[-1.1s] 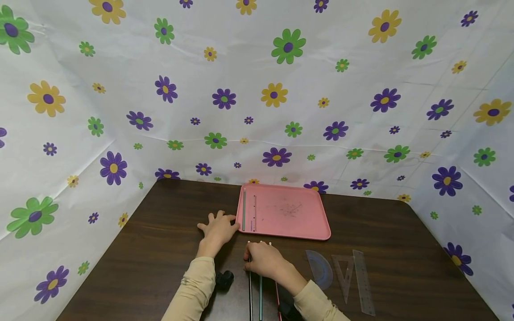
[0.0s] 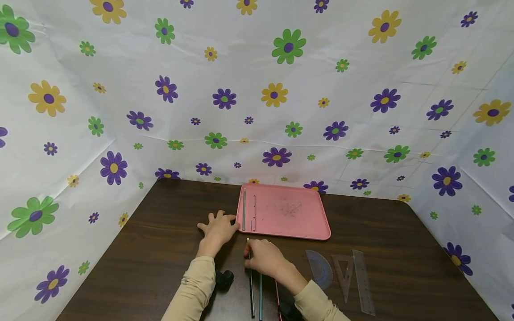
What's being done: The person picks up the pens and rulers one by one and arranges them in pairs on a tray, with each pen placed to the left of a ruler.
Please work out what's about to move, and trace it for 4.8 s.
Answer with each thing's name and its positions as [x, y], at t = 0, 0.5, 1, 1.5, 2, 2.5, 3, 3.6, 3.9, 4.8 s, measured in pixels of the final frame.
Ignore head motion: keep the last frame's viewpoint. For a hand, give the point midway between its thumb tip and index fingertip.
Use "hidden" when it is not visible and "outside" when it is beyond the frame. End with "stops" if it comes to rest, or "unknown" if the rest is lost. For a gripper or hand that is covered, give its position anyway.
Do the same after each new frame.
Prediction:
black pencil: [251, 277] [251, 272] [255, 260] [256, 247] [259, 235] [265, 227] [266, 219] [265, 215] [264, 214] [261, 212]
right hand: [249, 264] [250, 258] [253, 248] [255, 240] [258, 233] [265, 224] [268, 217] [268, 214] [267, 211] [263, 212]

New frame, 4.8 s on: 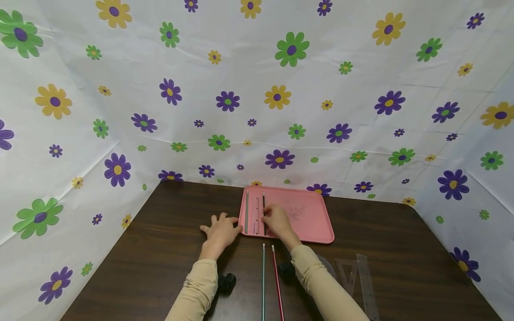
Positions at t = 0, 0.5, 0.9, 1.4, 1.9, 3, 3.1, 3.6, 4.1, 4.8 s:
right hand: [266, 215] [265, 215] [265, 217] [266, 222] [270, 224] [284, 238] [285, 241] [291, 252] [306, 261] [315, 271]

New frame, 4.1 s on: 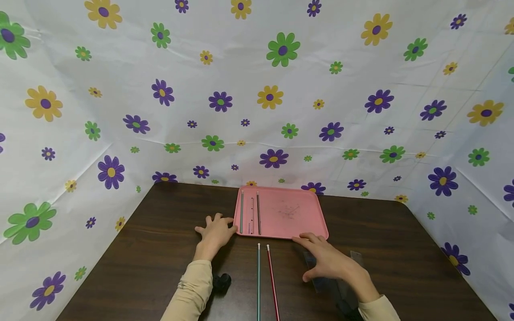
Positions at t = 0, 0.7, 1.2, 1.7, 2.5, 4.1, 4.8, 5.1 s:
clear blue protractor: [316, 271] [316, 271] [316, 271] [314, 261] [309, 257] [289, 230] [283, 224] [279, 222]
right hand: [300, 259] [310, 268] [309, 269] [310, 268] [308, 260] [292, 228] [284, 220] [281, 216]

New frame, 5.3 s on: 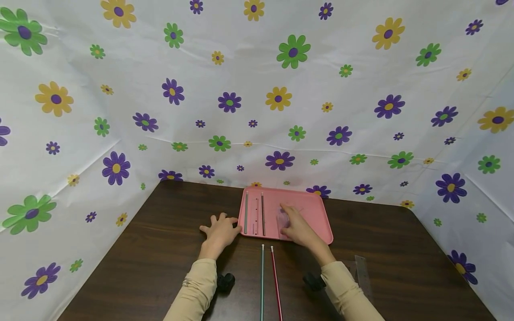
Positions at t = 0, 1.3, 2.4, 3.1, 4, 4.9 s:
right hand: [285, 218] [277, 219] [278, 219] [277, 224] [269, 234] [262, 256]

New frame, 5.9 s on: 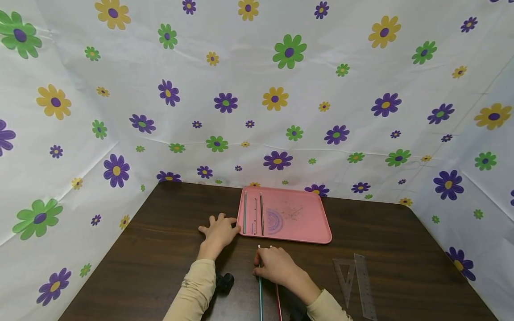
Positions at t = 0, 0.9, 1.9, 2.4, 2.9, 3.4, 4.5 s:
teal pencil: [260, 284] [262, 280] [271, 264] [272, 252] [277, 242] [281, 235] [287, 222]
right hand: [258, 272] [260, 266] [267, 254] [270, 247] [274, 239] [279, 231] [288, 219]

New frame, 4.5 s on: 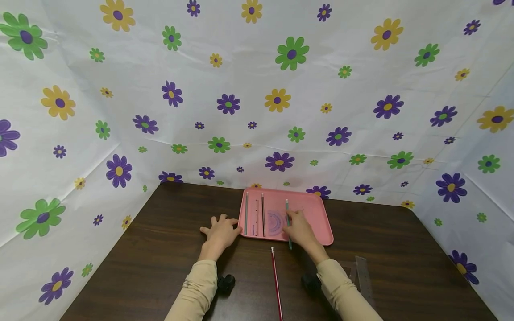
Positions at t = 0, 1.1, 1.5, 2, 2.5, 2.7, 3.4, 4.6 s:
right hand: [290, 220] [287, 217] [287, 217] [288, 221] [291, 226] [293, 228] [308, 241] [339, 266]

